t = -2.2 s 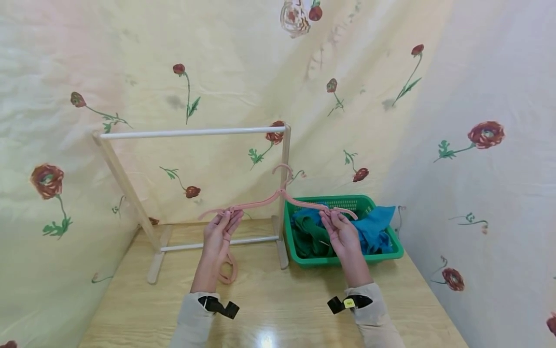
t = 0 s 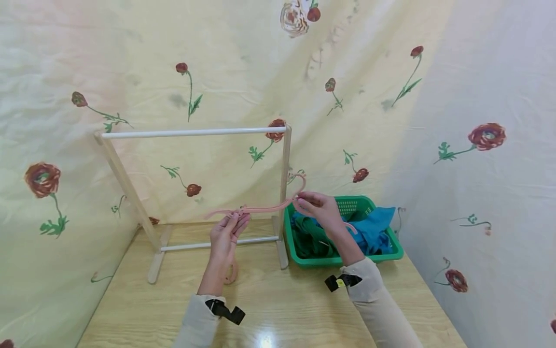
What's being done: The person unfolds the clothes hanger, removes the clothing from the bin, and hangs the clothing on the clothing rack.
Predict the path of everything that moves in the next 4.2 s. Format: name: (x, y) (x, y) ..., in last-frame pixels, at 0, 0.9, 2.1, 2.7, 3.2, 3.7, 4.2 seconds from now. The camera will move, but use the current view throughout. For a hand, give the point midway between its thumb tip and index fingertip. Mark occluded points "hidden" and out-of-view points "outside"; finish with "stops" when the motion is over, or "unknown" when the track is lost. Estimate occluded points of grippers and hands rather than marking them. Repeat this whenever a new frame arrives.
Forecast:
pink folding clothes hanger: (294, 199) (299, 202) (322, 198) (354, 200) (368, 207) (373, 209) (380, 211)
left hand: (248, 212) (254, 215) (270, 218) (289, 217) (304, 217) (312, 219) (314, 228)
right hand: (307, 196) (303, 200) (328, 196) (359, 197) (374, 205) (379, 209) (387, 209)

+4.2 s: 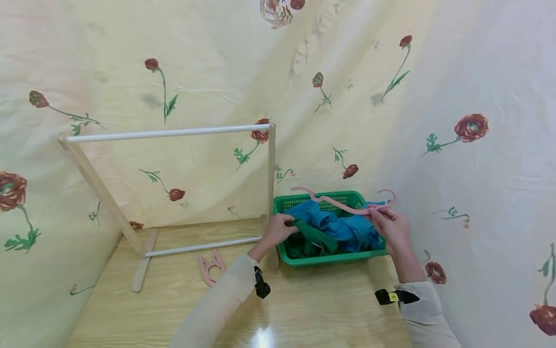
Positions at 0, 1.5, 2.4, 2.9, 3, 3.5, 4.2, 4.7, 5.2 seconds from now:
pink folding clothes hanger: (371, 210) (377, 204) (365, 203) (355, 207) (354, 208) (354, 211) (345, 207) (335, 205) (326, 205)
green shirt: (309, 241) (290, 231) (270, 240) (262, 244) (263, 244) (271, 251) (265, 251) (268, 251) (265, 255)
left hand: (304, 229) (280, 189) (266, 198) (264, 203) (263, 204) (262, 207) (262, 210) (268, 214) (273, 217)
right hand: (379, 208) (385, 199) (372, 200) (362, 206) (361, 206) (360, 210) (351, 208) (344, 204) (334, 203)

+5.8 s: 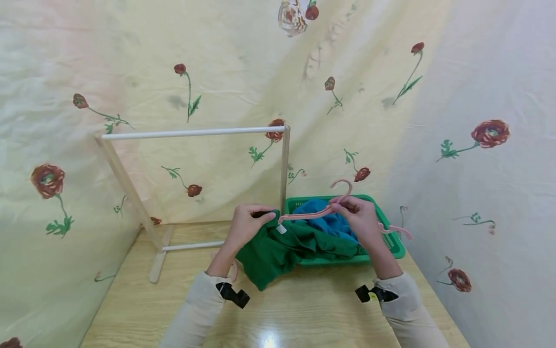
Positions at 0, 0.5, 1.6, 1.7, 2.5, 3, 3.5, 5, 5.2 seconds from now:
pink folding clothes hanger: (333, 205) (328, 204) (320, 206) (320, 207) (316, 210) (313, 209) (304, 211) (299, 205) (300, 205)
left hand: (285, 213) (288, 212) (293, 214) (296, 215) (295, 209) (297, 210) (302, 214) stops
right hand: (340, 203) (335, 203) (328, 205) (327, 205) (323, 208) (319, 209) (310, 212) (306, 205) (306, 205)

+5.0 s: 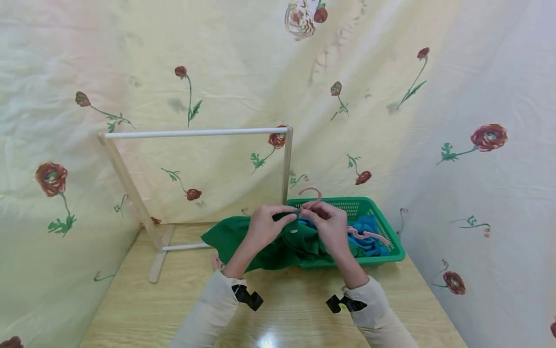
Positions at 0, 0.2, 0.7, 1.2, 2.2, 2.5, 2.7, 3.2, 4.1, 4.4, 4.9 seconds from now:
pink folding clothes hanger: (305, 208) (306, 208) (305, 209) (300, 208) (292, 205) (286, 202) (284, 201) (277, 199) (279, 202) (280, 200) (272, 196)
left hand: (306, 214) (306, 215) (308, 213) (305, 214) (301, 207) (296, 204) (293, 203) (285, 200) (287, 203) (287, 200) (280, 198)
right hand: (311, 208) (312, 208) (311, 210) (306, 209) (323, 208) (316, 222) (314, 233) (314, 252) (316, 258) (316, 258) (327, 252)

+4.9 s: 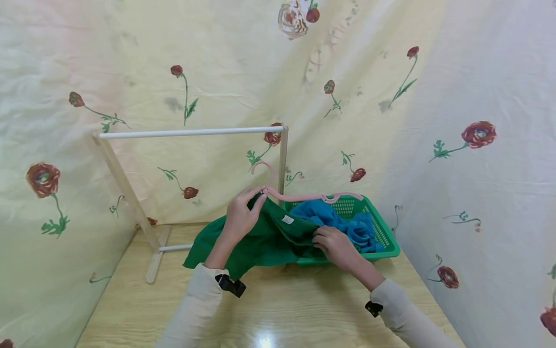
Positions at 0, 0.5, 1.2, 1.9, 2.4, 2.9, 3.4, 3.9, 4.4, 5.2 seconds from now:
pink folding clothes hanger: (267, 189) (258, 193) (254, 193) (246, 195) (245, 195) (246, 195) (249, 197) (261, 203) (277, 202) (281, 200)
green shirt: (265, 238) (269, 238) (271, 237) (274, 239) (274, 237) (276, 237) (276, 237) (283, 241) (290, 241) (289, 243)
left hand: (274, 192) (268, 196) (263, 195) (256, 197) (255, 198) (255, 198) (257, 199) (266, 204) (283, 204) (288, 202)
right hand: (321, 245) (332, 230) (339, 226) (351, 223) (355, 218) (359, 211) (361, 207) (357, 204) (337, 200) (319, 204)

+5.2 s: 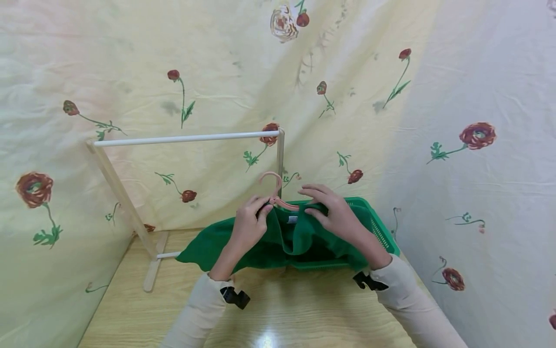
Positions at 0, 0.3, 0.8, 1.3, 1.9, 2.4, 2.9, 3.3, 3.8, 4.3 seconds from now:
pink folding clothes hanger: (275, 199) (274, 199) (279, 195) (284, 190) (288, 189) (285, 188) (285, 187) (284, 187) stops
green shirt: (282, 242) (282, 242) (285, 238) (286, 237) (286, 236) (286, 237) (284, 236) (282, 233) stops
left hand: (282, 202) (280, 201) (278, 200) (264, 198) (257, 203) (254, 202) (253, 201) (252, 200) (249, 195) (247, 198)
right hand: (311, 203) (313, 209) (322, 204) (327, 202) (330, 203) (345, 204) stops

